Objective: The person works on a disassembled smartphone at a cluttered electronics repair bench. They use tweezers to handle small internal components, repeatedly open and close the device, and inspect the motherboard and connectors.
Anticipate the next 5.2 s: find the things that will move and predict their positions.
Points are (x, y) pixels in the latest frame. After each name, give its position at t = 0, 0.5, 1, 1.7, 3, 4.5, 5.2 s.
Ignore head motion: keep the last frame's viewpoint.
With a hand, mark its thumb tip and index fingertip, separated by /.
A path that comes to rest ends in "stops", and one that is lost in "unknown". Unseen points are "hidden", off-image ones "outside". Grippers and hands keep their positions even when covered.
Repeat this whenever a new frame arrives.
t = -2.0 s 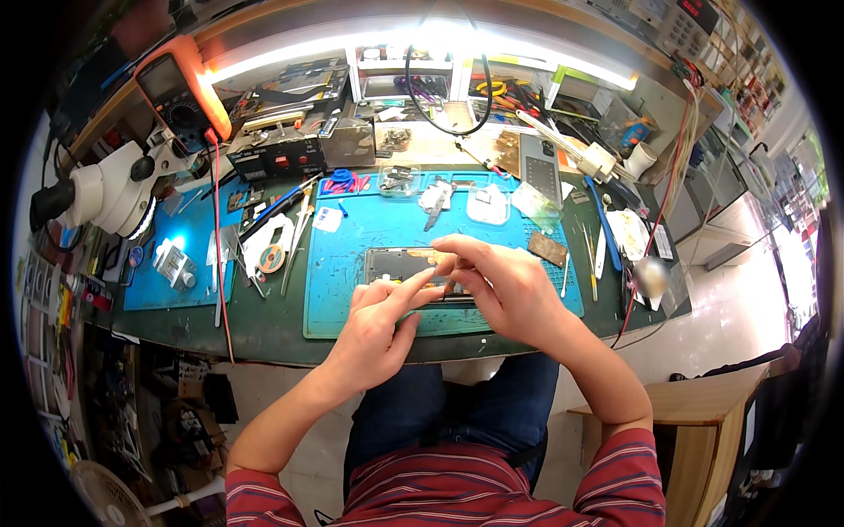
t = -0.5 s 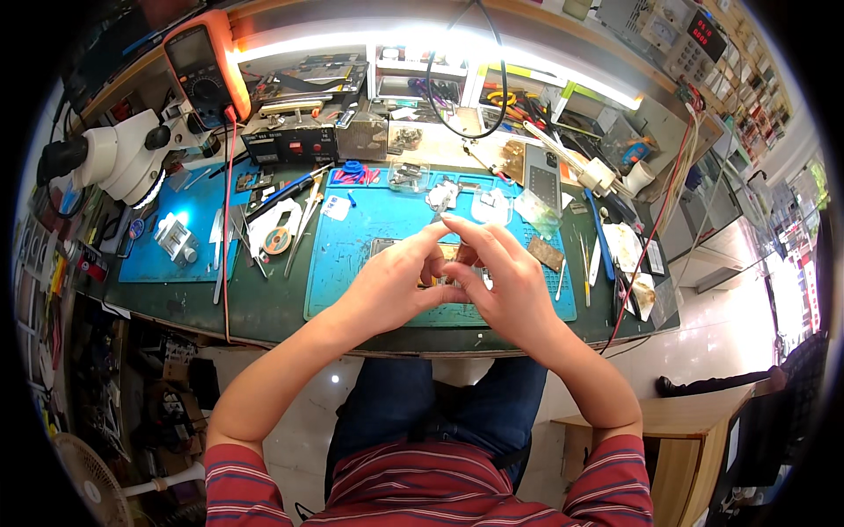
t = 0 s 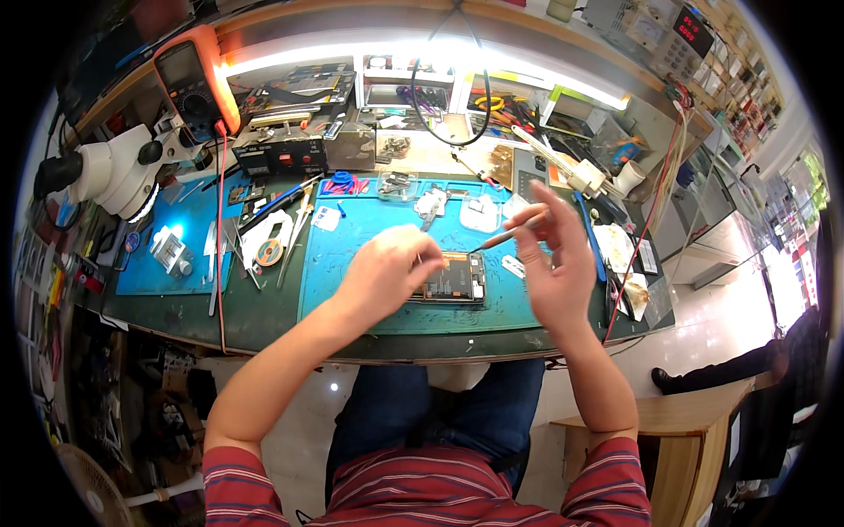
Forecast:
opened smartphone with exposed battery: (435, 278) (435, 278) (421, 279) (402, 215) (384, 249) (398, 257) (345, 273)
metal precision screwdriver: (508, 235) (583, 228) (573, 259) stops
left hand: (436, 266)/(430, 260) (461, 213)/(463, 206) (384, 312)/(408, 235) (418, 266)/(363, 167) (335, 203)/(335, 180) (334, 286)/(330, 233) (288, 288)/(318, 231)
right hand: (519, 232)/(532, 185) (576, 235)/(586, 202) (459, 261)/(458, 228) (414, 190)/(373, 210) (402, 217)/(356, 234) (375, 298)/(387, 199) (381, 273)/(412, 227)

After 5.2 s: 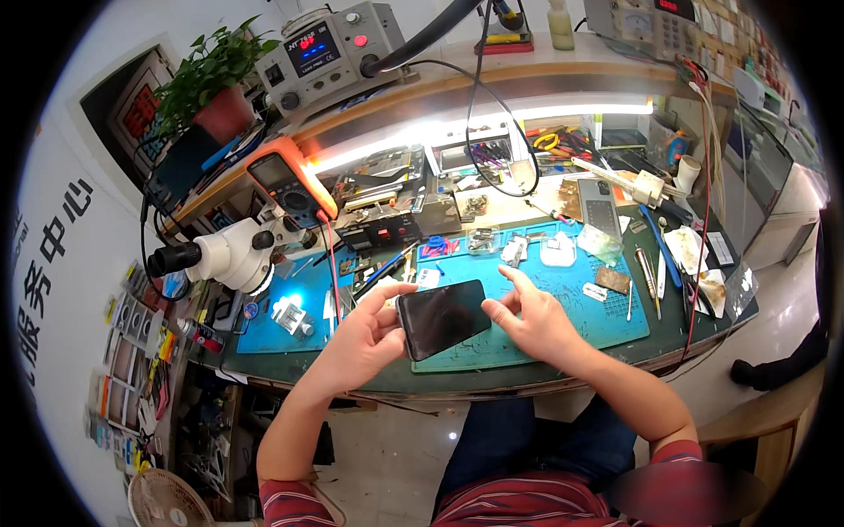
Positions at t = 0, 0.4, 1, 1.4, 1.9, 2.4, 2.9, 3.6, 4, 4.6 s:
opened smartphone with exposed battery: (444, 319) (448, 314) (468, 292) (464, 291) (456, 301) (450, 295) (451, 296) (529, 319) (521, 322) (521, 325)
left hand: (401, 336)/(420, 289) (408, 356)/(422, 313) (425, 359)/(438, 322) (434, 355)/(442, 324) (436, 319)/(442, 264) (427, 285)/(440, 240) (424, 266)/(440, 243) (481, 346)/(494, 265) (479, 349)/(489, 289) (484, 355)/(492, 289)
right hand: (478, 316)/(501, 274) (472, 268)/(470, 283) (460, 266)/(491, 240) (442, 288)/(478, 234) (450, 271)/(459, 234) (440, 315)/(453, 230) (439, 319)/(457, 229) (526, 286)/(483, 308) (543, 273)/(526, 292) (543, 295)/(542, 292)

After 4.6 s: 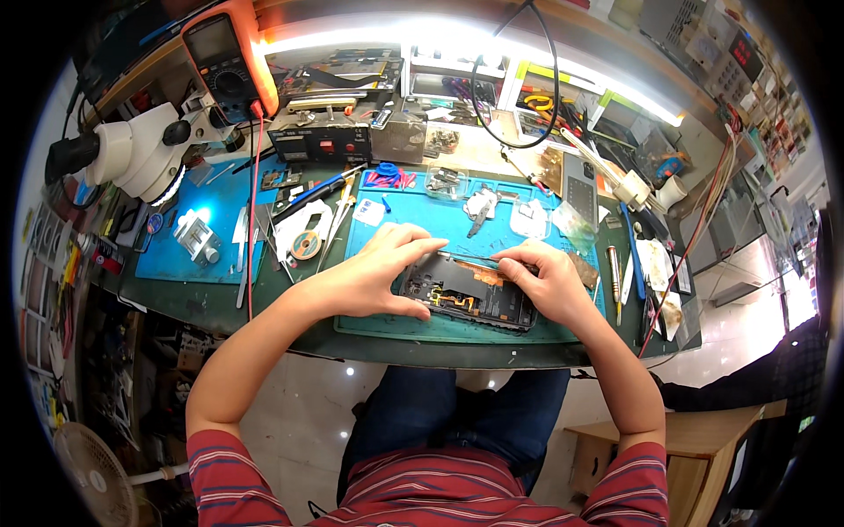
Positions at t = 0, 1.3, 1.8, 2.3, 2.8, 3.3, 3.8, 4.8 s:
black phone inner frame: (470, 290) (451, 350) stops
slim metal tweezers: hidden hidden (619, 288) (619, 288) (619, 282) (528, 253) (442, 272) (451, 271)
left hand: (422, 320)/(446, 243) (391, 382)/(410, 339) (339, 269)/(371, 246) (391, 236)/(405, 204) (406, 260)/(425, 236) stops
right hand: (503, 265)/(500, 260) (519, 321)/(514, 298) (653, 260)/(653, 249) (610, 271)/(620, 278) (625, 267)/(630, 254) (553, 260)/(546, 251) (468, 294)/(470, 285) (464, 296)/(467, 286)

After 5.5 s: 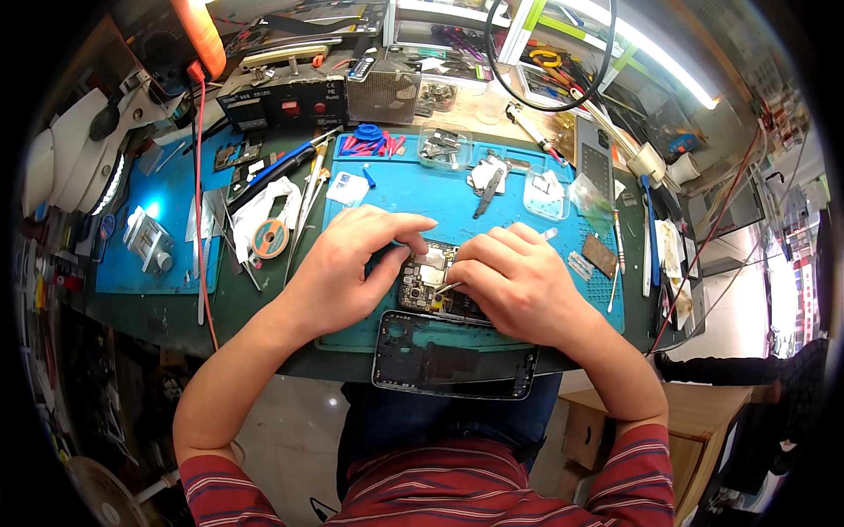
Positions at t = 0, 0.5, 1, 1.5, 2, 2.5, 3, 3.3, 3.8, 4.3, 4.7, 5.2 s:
slim metal tweezers: (454, 286) (451, 284) (449, 286) (450, 284) (451, 297) (448, 303) (559, 189) (554, 193) (446, 298) (444, 294) (435, 285) (492, 209)
right hand: (467, 288)/(465, 279) (463, 286)/(458, 276) (464, 284)/(457, 278) (458, 285)/(456, 274) (455, 297)/(447, 286) (456, 296)/(446, 285) (541, 191)/(547, 188) (534, 200)/(533, 190) (462, 293)/(446, 284) (465, 288)/(452, 279) (452, 290)/(446, 274) (507, 203)/(512, 199)

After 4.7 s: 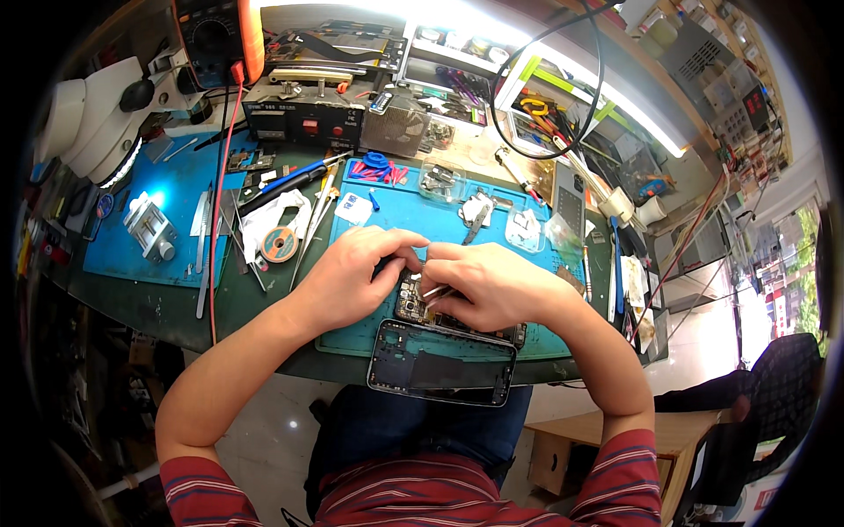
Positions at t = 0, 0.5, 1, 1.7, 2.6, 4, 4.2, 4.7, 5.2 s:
opened smartphone with exposed battery: (451, 310) (451, 310) (451, 310) (451, 310) (451, 310) (451, 310) (451, 310) (486, 312) (492, 309)
black phone inner frame: (442, 362) (442, 362) (442, 362) (442, 362) (442, 362) (582, 181) (575, 196) stops
slim metal tweezers: (438, 294) (490, 235) (490, 266) (437, 314) (442, 314) hidden hidden hidden (605, 288)
left hand: (397, 266)/(422, 244) (398, 262)/(420, 246) (398, 262)/(419, 246) (398, 265)/(423, 244) (396, 265)/(422, 243) (371, 227)/(390, 208) (384, 239)/(396, 203) (407, 328)/(442, 236) (399, 318)/(441, 238)
right hand: (439, 307)/(435, 293) (491, 234)/(496, 231) (496, 273)/(486, 263) (449, 309)/(435, 303) (441, 308)/(435, 305) (622, 240)/(618, 259) (607, 220)/(609, 239) (588, 271)/(600, 260) (475, 281)/(458, 276)

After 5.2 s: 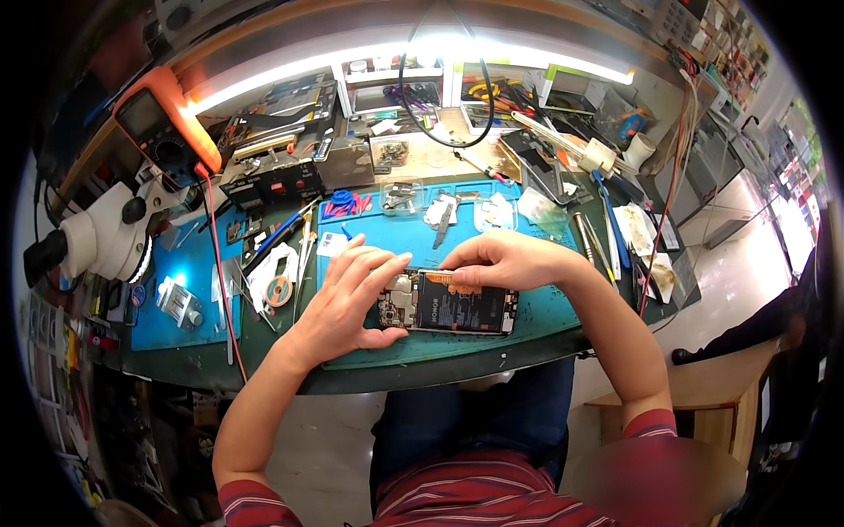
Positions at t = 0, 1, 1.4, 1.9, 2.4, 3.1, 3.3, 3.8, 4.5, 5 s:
opened smartphone with exposed battery: (447, 302) (398, 255) (401, 256) (404, 252) (385, 243) (421, 301) (430, 301) stops
left hand: (397, 328)/(402, 249) (350, 224)/(428, 230) (351, 228)/(429, 237) (348, 223)/(429, 229) (273, 216)/(356, 192) (410, 341)/(412, 259) (419, 339)/(431, 268) (454, 286)/(457, 280) stops
right hand: (453, 278)/(443, 276) (435, 228)/(438, 217) (427, 230)/(430, 220) (429, 219)/(435, 211) (426, 237)/(409, 235) (528, 218)/(522, 213) (592, 228)/(585, 217) (590, 255)/(586, 241) stops

